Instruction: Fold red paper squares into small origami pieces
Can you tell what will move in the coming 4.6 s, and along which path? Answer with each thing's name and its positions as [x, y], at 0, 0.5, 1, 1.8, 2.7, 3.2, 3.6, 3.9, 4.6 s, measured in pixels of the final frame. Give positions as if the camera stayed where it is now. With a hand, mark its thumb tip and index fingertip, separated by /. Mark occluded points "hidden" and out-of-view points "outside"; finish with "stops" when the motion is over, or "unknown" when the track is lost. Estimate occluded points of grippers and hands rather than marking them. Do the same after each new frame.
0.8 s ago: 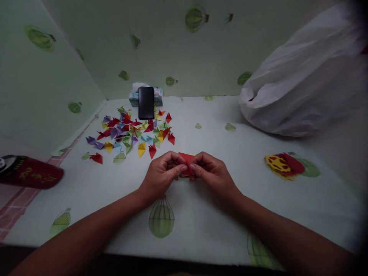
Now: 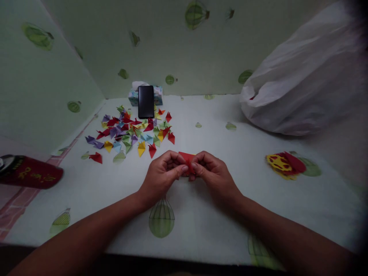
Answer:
small folded red origami piece: [191, 169] [191, 168] [192, 167] [192, 166] [190, 170] [188, 171] [188, 171] [183, 167] [185, 169]
left hand: [189, 166]/[183, 165] [190, 167]/[185, 166] [191, 167]/[186, 167] [190, 168]/[187, 168] [188, 167]/[186, 169] [188, 169]/[182, 169] [188, 168]/[180, 170] [183, 163]/[175, 165] [187, 165]/[178, 167]
right hand: [189, 163]/[193, 168] [190, 163]/[194, 168] [191, 161]/[195, 167] [192, 162]/[195, 168] [188, 166]/[193, 170] [187, 169]/[192, 171] [187, 165]/[191, 173] [182, 173]/[188, 176] [185, 171]/[194, 178]

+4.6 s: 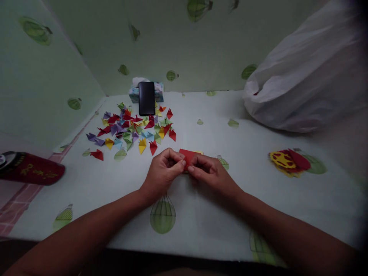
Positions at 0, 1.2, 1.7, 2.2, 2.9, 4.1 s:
small folded red origami piece: [187, 166] [193, 168] [193, 167] [192, 168] [193, 168] [194, 164]
left hand: [188, 162]/[180, 164] [195, 169]/[189, 174] [193, 165]/[186, 172] [196, 171]/[191, 177] [194, 165]/[190, 173] [154, 101]/[140, 92]
right hand: [187, 168]/[196, 175] [192, 158]/[197, 170] [192, 160]/[198, 169] [190, 163]/[197, 172] [191, 164]/[195, 168] [189, 159]/[196, 167]

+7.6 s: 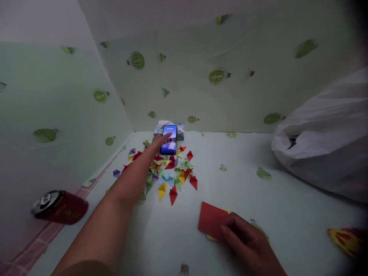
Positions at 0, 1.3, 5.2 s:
small folded red origami piece: [223, 231] [225, 233] [212, 248]
right hand: [221, 222]/[228, 241] [224, 220]/[229, 238] [211, 246]/[214, 260]

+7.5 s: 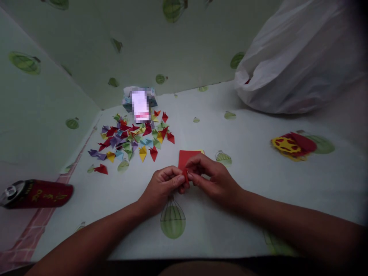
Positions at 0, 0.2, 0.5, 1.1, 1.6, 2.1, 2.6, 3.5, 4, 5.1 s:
right hand: [190, 175]/[188, 172] [191, 173]/[188, 173] [191, 171]/[189, 175] [192, 170]/[192, 177] [191, 172]/[191, 179] [191, 173]/[187, 178] [191, 173]/[187, 179] [191, 174]/[184, 179] [192, 174]/[183, 181] [192, 170]/[189, 176]

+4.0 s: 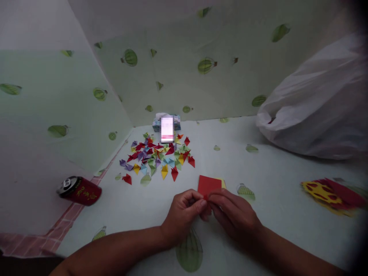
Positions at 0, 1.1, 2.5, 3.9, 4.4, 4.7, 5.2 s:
left hand: [209, 200]/[205, 207] [209, 198]/[207, 204] [208, 199]/[208, 204] [207, 198]/[206, 202] [208, 199]/[208, 202] [208, 199]/[207, 200] [213, 206]/[204, 198]

